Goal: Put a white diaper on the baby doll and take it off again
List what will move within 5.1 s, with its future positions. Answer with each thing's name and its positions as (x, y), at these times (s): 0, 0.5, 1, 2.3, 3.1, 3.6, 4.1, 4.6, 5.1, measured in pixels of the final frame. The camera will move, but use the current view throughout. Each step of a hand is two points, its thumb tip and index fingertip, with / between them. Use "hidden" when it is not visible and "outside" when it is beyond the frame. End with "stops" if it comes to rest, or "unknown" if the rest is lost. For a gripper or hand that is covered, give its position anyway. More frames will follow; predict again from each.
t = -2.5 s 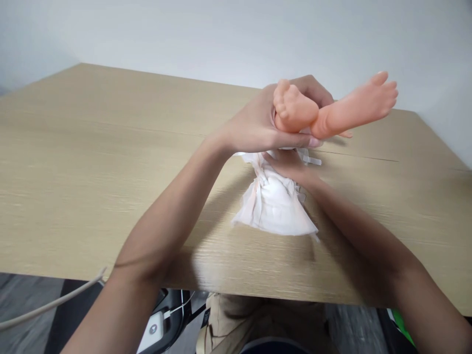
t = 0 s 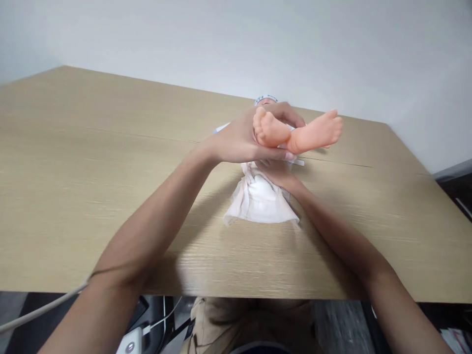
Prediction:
baby doll in white outfit: (270, 132) (271, 137) (273, 150) (270, 150) (268, 154) stops
white disposable diaper: hidden (263, 195) (263, 195) (263, 195) (270, 154) (266, 158) (265, 162) (264, 164) (265, 170)
left hand: (295, 160)/(300, 138) (293, 175)/(303, 155) (283, 201)/(296, 184) (240, 218)/(251, 196) (253, 130)/(247, 137) (257, 132)/(246, 141) (258, 133)/(248, 144) (259, 124)/(257, 126) (295, 163)/(289, 154)

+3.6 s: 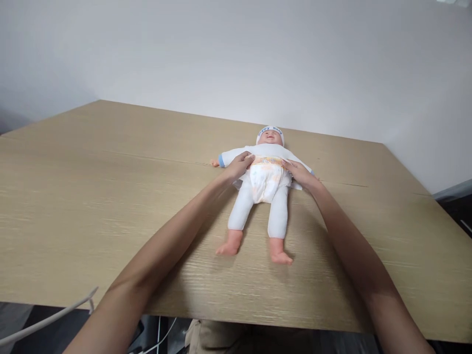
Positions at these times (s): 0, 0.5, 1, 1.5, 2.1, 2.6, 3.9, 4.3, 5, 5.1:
white disposable diaper: (266, 179) (265, 183) (264, 184) (265, 189) (265, 190) (263, 189) (263, 187) (265, 188) stops
left hand: (258, 156)/(248, 164) (259, 158)/(249, 167) (259, 151)/(258, 152) (293, 185)/(287, 176) (289, 188)/(288, 177) (288, 188)/(291, 167) (240, 175)/(239, 168) (236, 178)/(230, 174) (233, 171)/(226, 182) (234, 168)/(226, 181)
right hand: (279, 159)/(274, 165) (289, 170)/(291, 176) (297, 192)/(302, 192) (296, 193)/(303, 194) (291, 173)/(297, 181) (283, 172)/(288, 178) (287, 178)/(279, 166) (247, 171)/(244, 164) unknown

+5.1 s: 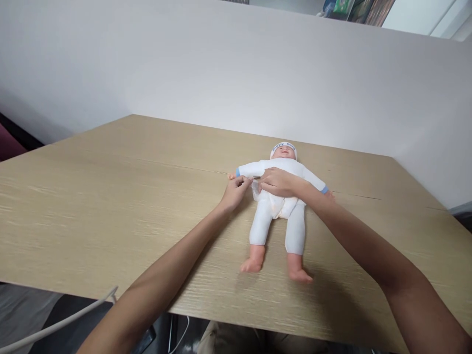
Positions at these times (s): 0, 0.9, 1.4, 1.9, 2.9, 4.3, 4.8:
white disposable diaper: (279, 199) (280, 197) (281, 197) (282, 197) (285, 190) (282, 197) (280, 199)
left hand: (253, 176)/(245, 188) (262, 172)/(267, 181) (266, 174)/(262, 176) (269, 174)/(262, 180) (272, 205)/(270, 210) (276, 213)/(265, 212) (273, 212)/(262, 202)
right hand: (260, 186)/(263, 196) (266, 176)/(274, 180) (269, 174)/(277, 179) (270, 172)/(278, 178) (275, 227)/(274, 229) (288, 222)/(292, 212) (292, 217)/(298, 213)

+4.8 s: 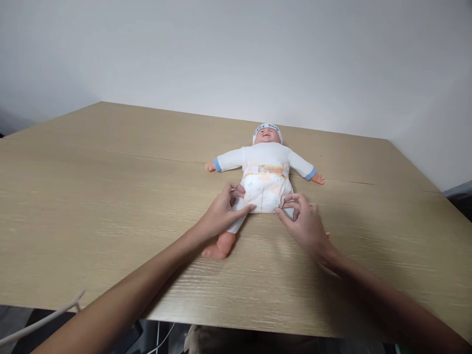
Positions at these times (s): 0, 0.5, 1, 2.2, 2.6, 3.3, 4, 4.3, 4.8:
left hand: (254, 205)/(244, 194) (258, 204)/(255, 201) (254, 198)/(257, 194) (259, 200)/(258, 202) (261, 202)/(259, 204) (254, 217)/(256, 202) (253, 215)/(256, 203) (250, 207)/(255, 203) (240, 196)/(246, 200)
right hand: (277, 209)/(284, 204) (272, 210)/(280, 217) (270, 209)/(283, 217) (267, 205)/(265, 202) (267, 207)/(267, 204) (268, 217)/(271, 212) (269, 216)/(273, 216) (269, 216)/(275, 215) (289, 210)/(281, 205)

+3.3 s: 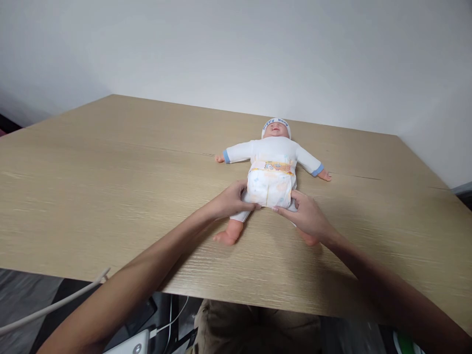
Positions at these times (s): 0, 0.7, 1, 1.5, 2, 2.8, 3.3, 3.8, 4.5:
baby doll in white outfit: (273, 169) (273, 169) (273, 169) (273, 169) (273, 169) (272, 170) (309, 232) outside outside
white disposable diaper: (271, 184) (271, 184) (271, 183) (271, 183) (271, 183) (271, 183) (322, 260) outside outside
left hand: (262, 206)/(264, 193) (261, 204)/(264, 194) (259, 196)/(263, 193) (250, 185)/(254, 189) (248, 180)/(250, 178) (245, 162)/(237, 158) (243, 258)/(239, 241) unknown
right hand: (275, 206)/(278, 203) (276, 206)/(280, 206) (277, 206)/(282, 205) (296, 200)/(288, 197) (295, 201)/(294, 185) (302, 169)/(302, 161) (335, 207)/(320, 185) outside/(299, 330) outside

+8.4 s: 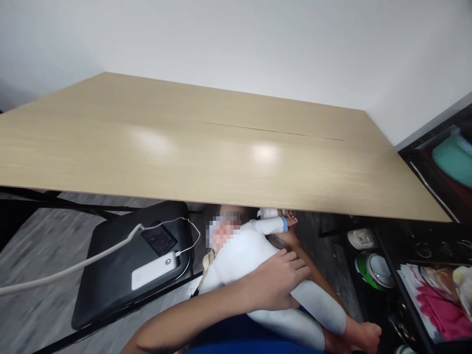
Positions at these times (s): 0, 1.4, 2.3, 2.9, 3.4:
baby doll in white outfit: (262, 273) hidden (264, 284) (270, 194) (264, 168)

